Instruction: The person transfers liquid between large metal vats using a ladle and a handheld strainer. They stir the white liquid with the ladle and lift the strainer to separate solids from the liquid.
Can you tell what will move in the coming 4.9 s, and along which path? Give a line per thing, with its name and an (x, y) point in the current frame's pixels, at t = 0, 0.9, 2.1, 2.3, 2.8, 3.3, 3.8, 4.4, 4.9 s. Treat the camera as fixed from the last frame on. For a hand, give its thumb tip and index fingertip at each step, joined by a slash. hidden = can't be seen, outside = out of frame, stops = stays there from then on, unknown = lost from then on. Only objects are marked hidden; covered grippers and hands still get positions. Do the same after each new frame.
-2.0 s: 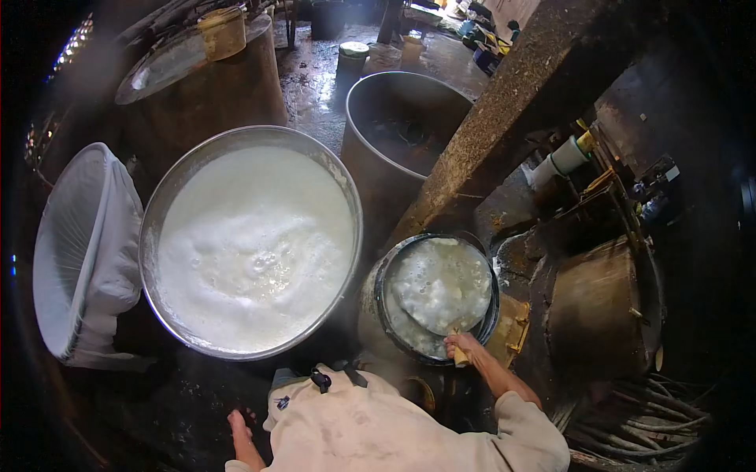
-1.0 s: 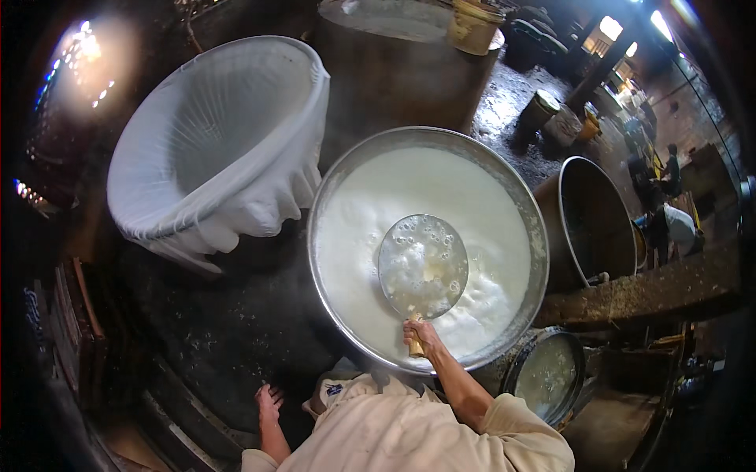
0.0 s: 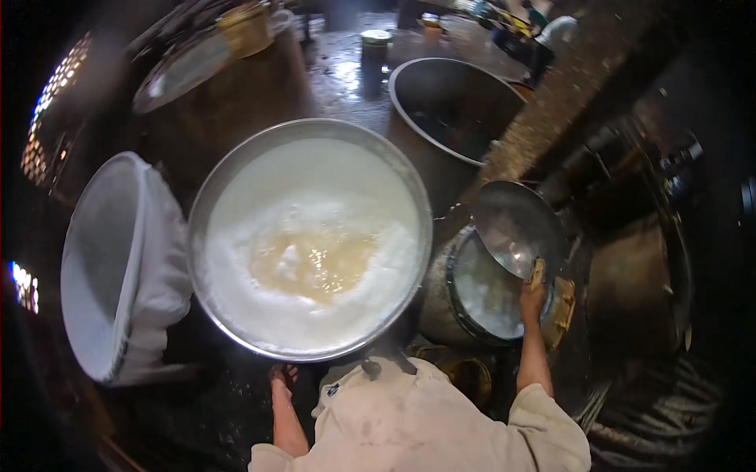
metal ladle with wooden handle: (517, 231) (483, 277) (333, 259) (306, 261) (341, 238) (501, 234) (483, 279) (478, 275) (508, 269)
left hand: (279, 359)/(283, 357) (308, 396)/(312, 394) (282, 414)/(286, 410) (281, 427)/(286, 423) (288, 419)/(294, 414) (291, 366)/(294, 364) (309, 391)/(312, 389) (316, 413)/(319, 413) (316, 407)/(319, 406)
right hand: (525, 281)/(536, 277) (473, 306)/(472, 308) (362, 312)/(363, 312) (327, 312)/(328, 312) (359, 286)/(362, 285) (521, 273)/(531, 275) (486, 308)/(491, 309) (471, 314)/(469, 315) (509, 315)/(509, 318)

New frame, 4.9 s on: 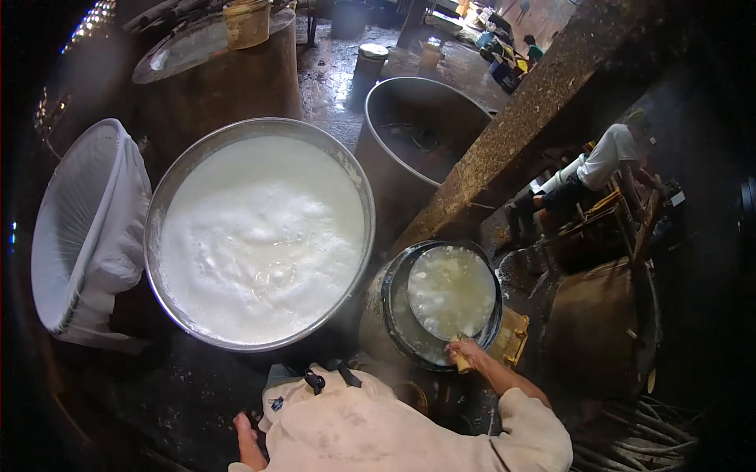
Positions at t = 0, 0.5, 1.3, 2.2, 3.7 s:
metal ladle with wooden handle: (451, 294) (373, 274) (249, 252) (353, 166) (264, 281)
left hand: (244, 405)/(248, 405) (237, 405)/(242, 402) (214, 424)/(219, 421) (195, 382)/(200, 378) (164, 338)/(169, 338)
right hand: (447, 341)/(447, 344) (396, 335)/(399, 335) (253, 302)/(255, 300) (382, 217)/(394, 207) (289, 288)/(289, 280)

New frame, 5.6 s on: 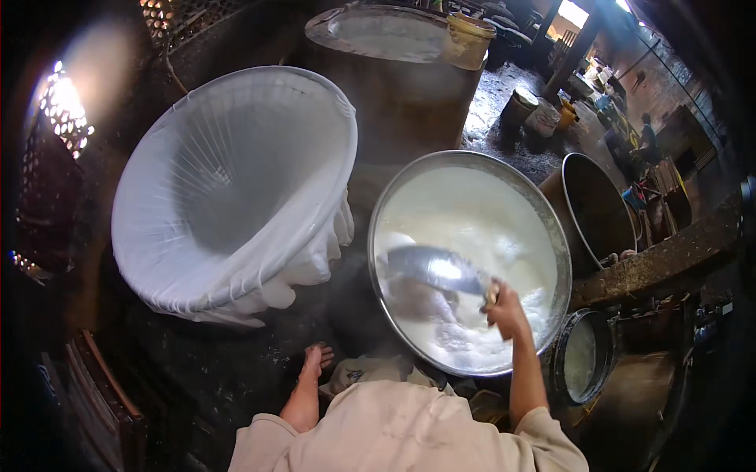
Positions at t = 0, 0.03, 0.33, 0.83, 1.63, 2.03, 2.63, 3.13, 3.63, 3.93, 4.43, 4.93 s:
metal ladle with wooden handle: (436, 269) (436, 257) (421, 220) (450, 281) (545, 278) (505, 277) (439, 303) (435, 220) (441, 272) (475, 307) (540, 298) (499, 281)
left hand: (318, 343)/(323, 341) (316, 343)/(321, 341) (306, 363)/(310, 362) (315, 369)/(318, 367) (342, 378)/(346, 378) (332, 390)/(339, 388) (321, 356)/(330, 356) (314, 349)/(319, 347) (316, 373)/(321, 374) (330, 353)/(337, 352) (342, 372)/(346, 371) (335, 383)/(340, 380)
right hand: (480, 305)/(486, 284) (483, 293)/(490, 270) (466, 235)/(469, 224) (479, 293)/(484, 287) (583, 299)/(584, 288) (535, 295)/(535, 291) (472, 336)/(476, 326) (481, 252)/(485, 234) (475, 284)/(477, 282) (501, 320)/(503, 318) (581, 314)/(580, 305) (529, 303)/(531, 296)

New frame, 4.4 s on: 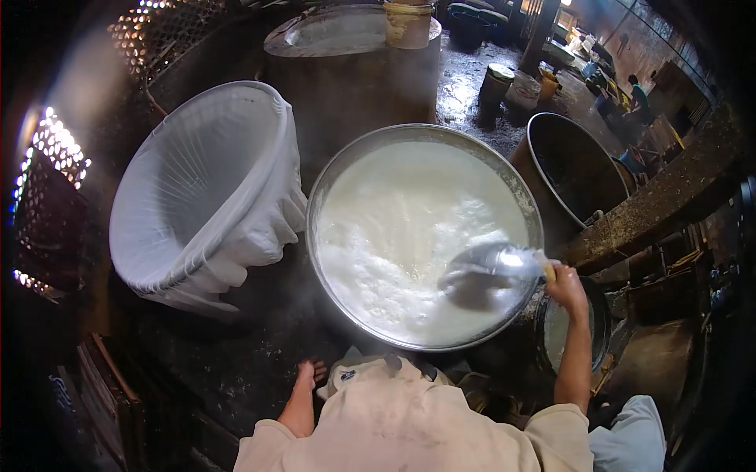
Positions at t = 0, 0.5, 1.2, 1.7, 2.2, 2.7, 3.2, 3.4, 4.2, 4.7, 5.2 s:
metal ladle with wooden handle: (499, 262) (461, 250) (374, 274) (363, 196) (411, 266) (472, 297) (485, 240) (455, 255) (372, 268) (374, 220) (430, 284)
left hand: (311, 354)/(317, 353) (306, 366)/(314, 363) (292, 334)/(302, 335) (284, 335)/(291, 335) (294, 347)/(302, 347) (315, 339)/(320, 338) (311, 355)/(320, 356) (305, 356)/(314, 356) (289, 328)/(298, 329) (288, 351)/(296, 352) (299, 344)/(307, 344)
right hand: (550, 277)/(550, 266) (497, 271)/(500, 264) (410, 312)/(416, 298) (406, 213)/(411, 203) (442, 276)/(446, 275) (520, 307)/(519, 297) (520, 265)/(522, 259) (491, 278)/(492, 273) (417, 306)/(421, 293) (413, 229)/(417, 223) (460, 296)/(464, 291)

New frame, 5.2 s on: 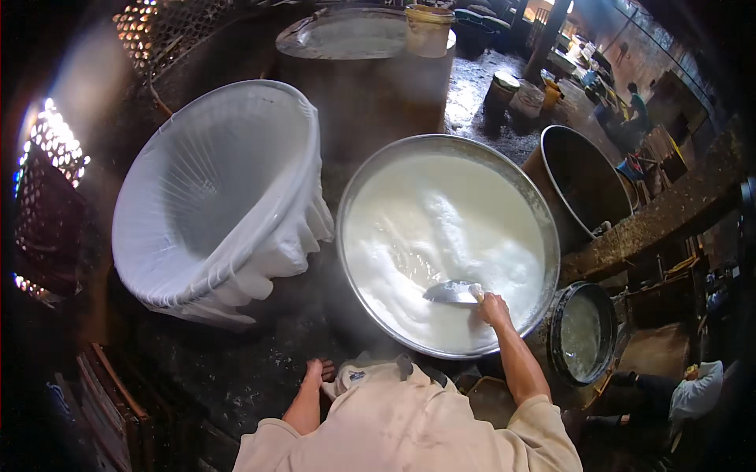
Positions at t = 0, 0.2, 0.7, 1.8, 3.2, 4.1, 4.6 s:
metal ladle with wooden handle: (454, 293) (478, 306) (523, 244) (408, 291) (479, 308) (462, 268) (414, 292)
left hand: (318, 354)/(326, 355) (331, 346)/(336, 344) (336, 368)/(343, 369) (313, 344)/(322, 343) (333, 348)/(337, 348) (326, 373)/(334, 372) (315, 347)/(324, 347)
right hand: (483, 305)/(486, 300) (513, 316)/(514, 311) (560, 269)/(560, 258) (449, 326)/(453, 312) (520, 320)/(520, 311) (495, 290)/(495, 283) (447, 323)/(453, 305)

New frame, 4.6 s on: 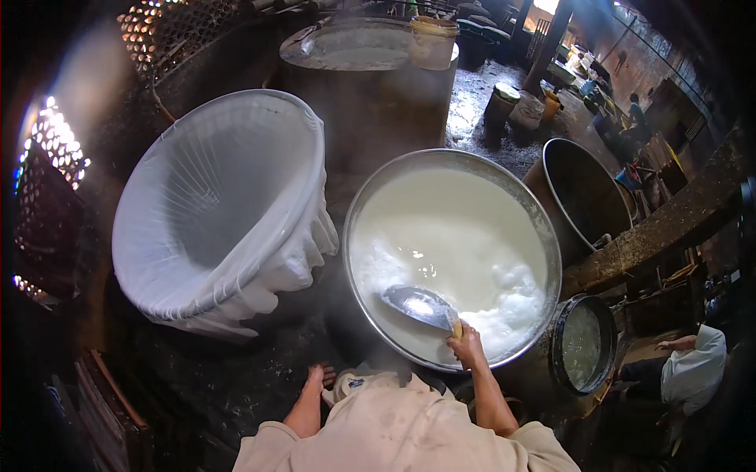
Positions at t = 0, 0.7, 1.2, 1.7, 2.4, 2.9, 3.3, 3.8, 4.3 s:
metal ladle with wooden handle: (419, 307) (408, 242) (452, 301) (512, 313) (468, 282) (418, 305) (410, 257) (419, 258) (458, 313)
left hand: (318, 359)/(327, 359) (308, 367)/(313, 366) (322, 364)/(329, 364) (340, 373)/(347, 372) (331, 387)/(339, 386) (320, 364)/(328, 363) (308, 359)/(314, 359) (309, 377)/(315, 376) (328, 370)/(335, 368)
right hand: (453, 337)/(457, 319) (450, 251)/(451, 245) (483, 310)/(484, 307) (560, 318)/(557, 307) (501, 304)/(501, 298) (451, 336)/(456, 319) (459, 296)/(460, 273) (455, 268)/(457, 263) (490, 322)/(491, 319)

